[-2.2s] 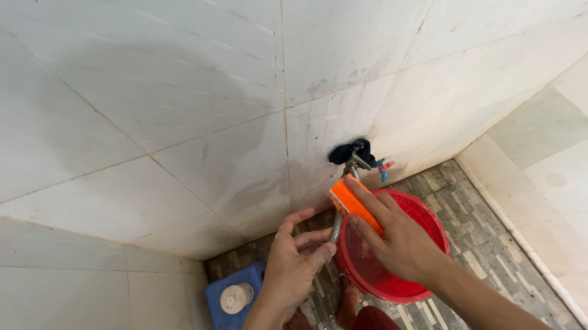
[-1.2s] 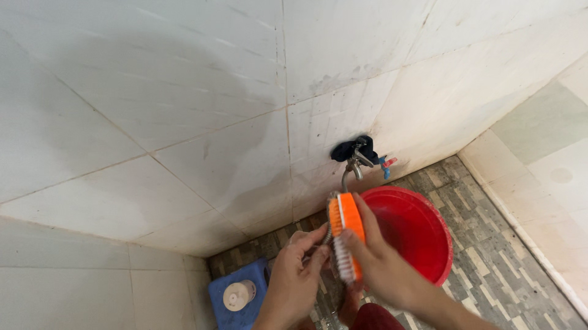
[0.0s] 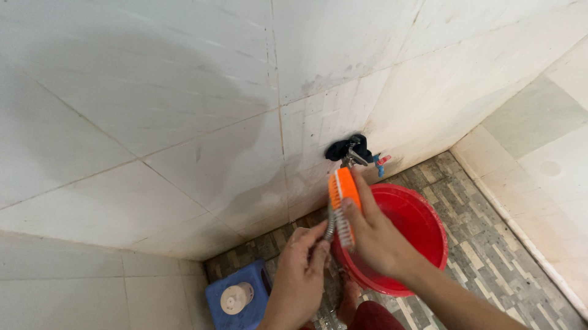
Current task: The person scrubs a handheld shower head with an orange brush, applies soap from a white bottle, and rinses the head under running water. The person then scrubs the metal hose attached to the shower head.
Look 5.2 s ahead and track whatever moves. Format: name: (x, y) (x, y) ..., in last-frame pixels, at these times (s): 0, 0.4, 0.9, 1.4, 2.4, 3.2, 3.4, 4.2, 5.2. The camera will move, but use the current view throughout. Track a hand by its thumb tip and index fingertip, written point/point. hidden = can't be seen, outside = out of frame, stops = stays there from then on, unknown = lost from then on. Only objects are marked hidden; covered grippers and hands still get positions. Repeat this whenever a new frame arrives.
orange scrub brush: (345, 206) (339, 216) (331, 233) (338, 218) (337, 233) (335, 244) (342, 197) (330, 217) (347, 209)
shower head with metal hose: (330, 229) (322, 229) (314, 235) (324, 231) (325, 245) (324, 200) (327, 233) (316, 229) (332, 237)
left hand: (326, 244)/(329, 223) (320, 240)/(325, 220) (312, 237)/(319, 223) (323, 246)/(325, 232) (331, 261)/(337, 235) (328, 239)/(330, 211) (333, 241)/(332, 217) (322, 233)/(328, 223) (335, 254)/(333, 235)
right hand: (345, 205)/(355, 173) (339, 218)/(351, 183) (328, 231)/(341, 184) (334, 219)/(348, 179) (337, 242)/(347, 197) (335, 246)/(347, 195) (338, 206)/(354, 165) (329, 224)/(340, 174) (346, 213)/(359, 178)

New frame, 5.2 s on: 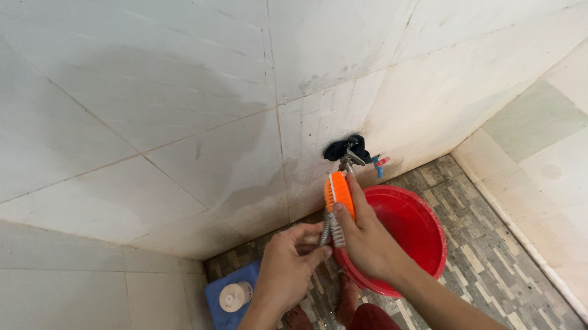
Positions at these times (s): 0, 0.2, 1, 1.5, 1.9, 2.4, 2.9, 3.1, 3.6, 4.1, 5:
orange scrub brush: (339, 207) (327, 247) (339, 208) (335, 213) (362, 231) (348, 221) (339, 250) (339, 218) (334, 235) (338, 243) (341, 201)
shower head with metal hose: (325, 235) (327, 203) (325, 234) (320, 235) (319, 233) (336, 245) (324, 248) (327, 241) (322, 244) (323, 250) (321, 215)
left hand: (328, 251)/(327, 232) (322, 249)/(320, 233) (326, 246)/(332, 223) (323, 248)/(335, 233) (317, 229)/(332, 226) (334, 266)/(351, 251) (329, 253)/(335, 228) (328, 256)/(329, 228) (329, 253)/(329, 232) (336, 265)/(337, 239) (323, 229)/(331, 224)
right hand: (338, 210)/(352, 177) (326, 247)/(341, 198) (339, 205)/(352, 174) (339, 219)/(349, 187) (365, 221)/(372, 202) (347, 223)/(357, 196) (339, 249)/(347, 211) (338, 218)/(346, 193) (332, 241)/(343, 202) (336, 244)/(343, 203) (339, 207)/(333, 170)

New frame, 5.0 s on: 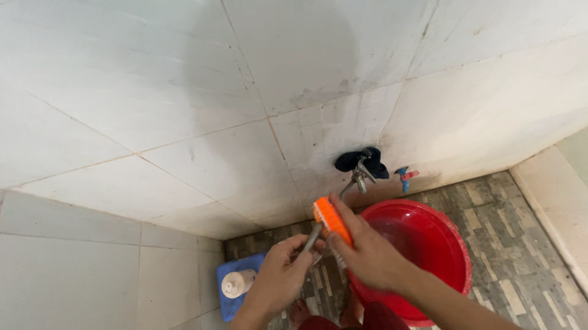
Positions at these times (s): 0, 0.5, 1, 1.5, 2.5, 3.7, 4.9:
orange scrub brush: (334, 229) (337, 219) (310, 265) (324, 247) (289, 233) (305, 237) (330, 242)
shower head with metal hose: (312, 238) (310, 237) (303, 237) (306, 251) (266, 245) (282, 233) (310, 236)
left hand: (311, 254)/(322, 249) (310, 251)/(310, 251) (286, 257)/(293, 264) (291, 272)/(289, 283) (274, 248)/(272, 249) (276, 246)/(271, 255) (303, 257)/(305, 257)
right hand: (328, 236)/(333, 193) (333, 220)/(342, 193) (316, 243)/(331, 229) (330, 232)/(313, 241) (289, 244)/(297, 210) (310, 218)/(315, 219) (339, 233)/(317, 224)

